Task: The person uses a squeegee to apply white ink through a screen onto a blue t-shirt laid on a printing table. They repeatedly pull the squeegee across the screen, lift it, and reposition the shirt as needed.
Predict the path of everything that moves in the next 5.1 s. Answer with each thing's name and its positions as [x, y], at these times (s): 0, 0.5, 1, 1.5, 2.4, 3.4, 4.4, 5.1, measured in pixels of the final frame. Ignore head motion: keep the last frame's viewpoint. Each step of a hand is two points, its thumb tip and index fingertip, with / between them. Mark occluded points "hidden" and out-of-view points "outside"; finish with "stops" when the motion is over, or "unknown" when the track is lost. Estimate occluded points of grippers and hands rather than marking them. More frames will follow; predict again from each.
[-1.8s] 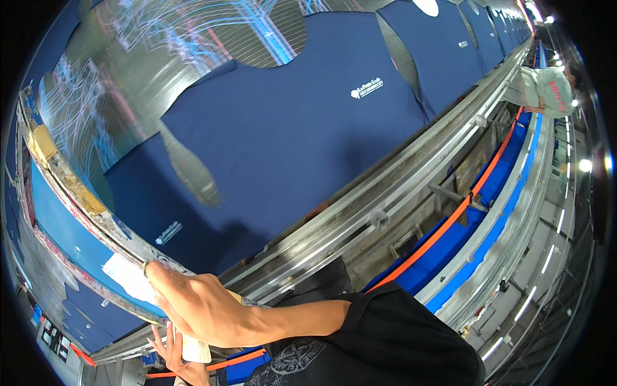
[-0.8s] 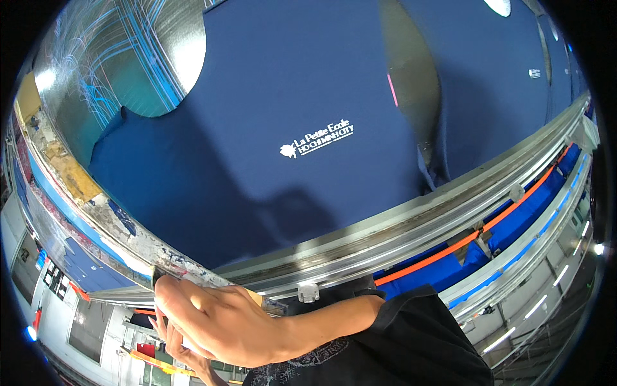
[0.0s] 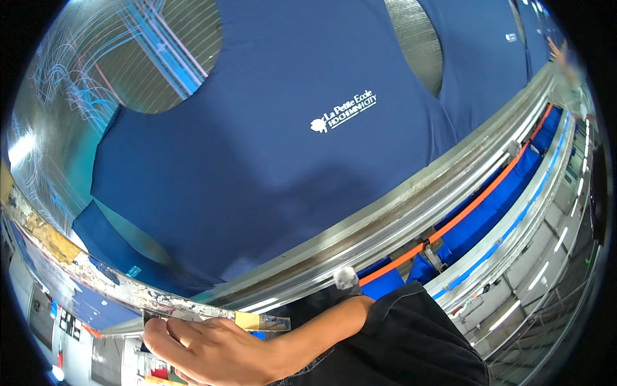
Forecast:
screen printing frame with blue mesh: [82, 265] [79, 240] [342, 45] [331, 69] [294, 85] [299, 90] stops
wooden squeegee: hidden hidden [446, 215] [413, 186] [385, 201] [391, 154] [340, 76] [386, 180]
left hand: [206, 340]/[186, 326] [216, 343]/[204, 331] [401, 254]/[421, 218] [382, 221]/[392, 191] [357, 228]/[366, 200] [368, 178]/[374, 155] [312, 98]/[325, 90] [367, 194]/[373, 181]
right hand: [186, 352]/[151, 321] [207, 350]/[192, 322] [526, 29]/[523, 51] [462, 27]/[462, 51] [421, 31]/[420, 44] [422, 150]/[408, 139] [378, 70]/[358, 65] [405, 176]/[396, 173]

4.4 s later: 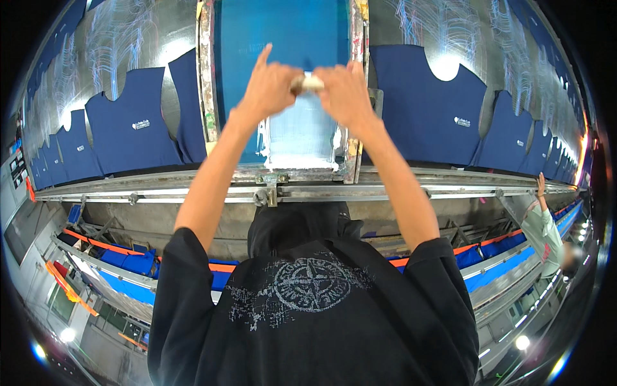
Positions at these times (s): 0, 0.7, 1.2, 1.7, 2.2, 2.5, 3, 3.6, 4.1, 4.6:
screen printing frame with blue mesh: [282, 77] [282, 77] [282, 77] [282, 78] [170, 70] [191, 71] [194, 76] [284, 41] [357, 55] [417, 59]
wooden squeegee: [307, 84] [306, 146] [304, 113] [305, 176] [175, 192] [176, 190] [178, 189] [259, 190] [322, 201] [384, 212]
left hand: [291, 88]/[298, 87] [293, 149]/[299, 145] [292, 124]/[291, 109] [276, 179]/[294, 160] [168, 188]/[170, 176] [171, 184]/[170, 175] [171, 182]/[169, 176] [256, 186]/[253, 170] [337, 195]/[327, 176] [385, 204]/[381, 183]
right hand: [324, 89]/[316, 83] [316, 149]/[312, 143] [326, 104]/[340, 83] [386, 85]/[381, 107] [222, 122]/[226, 127] [238, 120]/[241, 123] [244, 118]/[246, 122] [350, 103]/[352, 100] [434, 145]/[441, 136] [460, 154]/[462, 141]

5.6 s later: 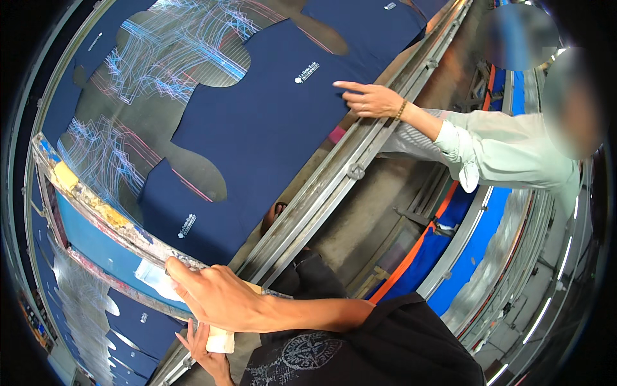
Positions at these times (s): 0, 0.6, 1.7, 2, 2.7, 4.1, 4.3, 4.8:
screen printing frame with blue mesh: [116, 253] [139, 206] [267, 46] [302, 21] [291, 32] [291, 43] stops
wooden squeegee: [220, 339] hidden [366, 146] [392, 78] [371, 104] [388, 107] [368, 80] [358, 78]
left hand: [218, 333]/[208, 320] [250, 282]/[240, 280] [355, 164]/[345, 141] [384, 102]/[380, 79] [366, 129]/[359, 104] [385, 129]/[381, 109] [361, 101]/[356, 82] [351, 97]/[347, 80]
right hand: [177, 285]/[176, 269] [213, 204]/[207, 180] [354, 15]/[363, 24] outside/[381, 6] [356, 10]/[363, 23] [406, 102]/[392, 97] [385, 65]/[372, 66] [373, 66]/[363, 68]

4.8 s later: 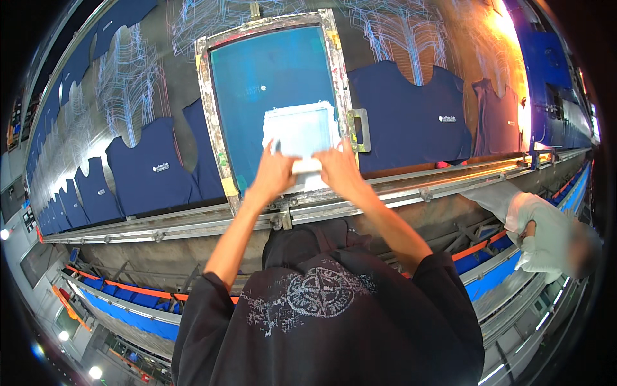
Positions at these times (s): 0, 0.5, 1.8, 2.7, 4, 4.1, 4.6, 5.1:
screen printing frame with blue mesh: [278, 111] [278, 111] [282, 99] [517, 124] [484, 107] stops
wooden squeegee: [306, 166] [302, 143] [303, 183] [460, 178] [493, 161] [491, 162] [490, 158] [494, 114]
left hand: [290, 175]/[301, 160] [288, 151]/[298, 138] [282, 197]/[290, 177] [449, 187]/[462, 175] [485, 163]/[489, 156] [484, 165]/[487, 156] [484, 160]/[487, 153] [487, 117]/[487, 114]
right hand: [324, 165]/[315, 162] [322, 144]/[313, 139] [354, 96]/[350, 105] [539, 164]/[536, 165] [512, 118]/[508, 127] [510, 117]/[507, 126] [509, 116]/[506, 122] [500, 118]/[499, 116]

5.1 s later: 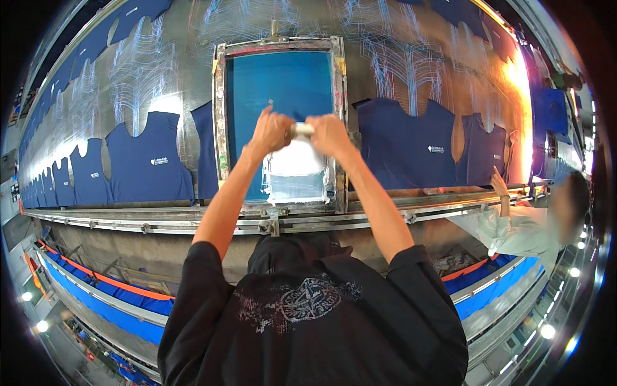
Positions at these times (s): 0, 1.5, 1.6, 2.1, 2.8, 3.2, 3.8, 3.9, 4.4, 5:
screen printing frame with blue mesh: [281, 121] [281, 121] [281, 121] [281, 121] [284, 122] [174, 119] [174, 132] [172, 133] [178, 130] [271, 98]
wooden squeegee: [302, 129] [305, 128] [301, 126] [304, 180] [306, 199] [177, 220] [165, 224] [164, 226] [168, 220] [282, 186]
left hand: [290, 137]/[293, 132] [292, 150]/[297, 143] [291, 141]/[295, 137] [294, 192]/[289, 181] [280, 204]/[293, 186] [177, 218]/[176, 206] [163, 220]/[161, 210] [163, 221]/[161, 211] [166, 216]/[163, 206] [260, 200]/[273, 183]
right hand: [311, 134]/[310, 131] [318, 147]/[313, 144] [316, 139]/[311, 137] [310, 189]/[311, 178] [360, 122]/[356, 136] [216, 161]/[219, 162] [211, 176]/[215, 171] [212, 176]/[214, 171] [214, 171]/[218, 168] [337, 108]/[339, 114]

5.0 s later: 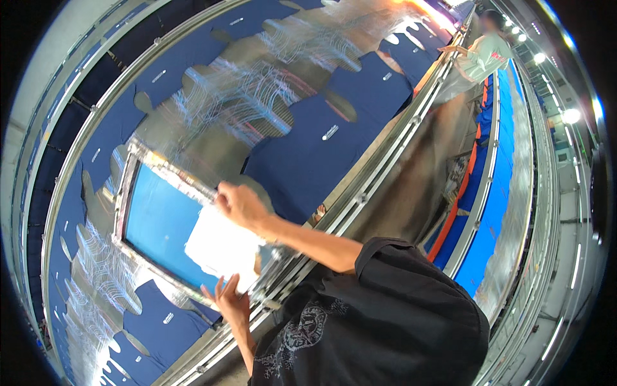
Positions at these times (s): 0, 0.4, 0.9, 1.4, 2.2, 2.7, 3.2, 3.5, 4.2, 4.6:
screen printing frame with blue mesh: [183, 227] [290, 129] [291, 125] [295, 133] stops
wooden squeegee: [246, 273] [344, 172] [351, 158] [344, 173] [337, 173] [330, 157] [324, 144] [337, 162] [312, 138] [335, 168]
left hand: [241, 294]/[238, 277] [336, 191]/[333, 175] [343, 171]/[340, 163] [336, 186]/[335, 176] [332, 181]/[328, 175] [326, 168]/[326, 157] [320, 155]/[320, 148] [330, 170]/[330, 163] [311, 151]/[312, 145] [339, 178]/[330, 176]
right hand: [218, 197]/[225, 199] [325, 98]/[331, 104] [334, 97]/[338, 103] [333, 112]/[335, 118] [332, 109]/[333, 107] [338, 153]/[332, 152] [333, 138]/[329, 140] [339, 154]/[338, 155] [320, 138]/[320, 138] [345, 166]/[339, 161]

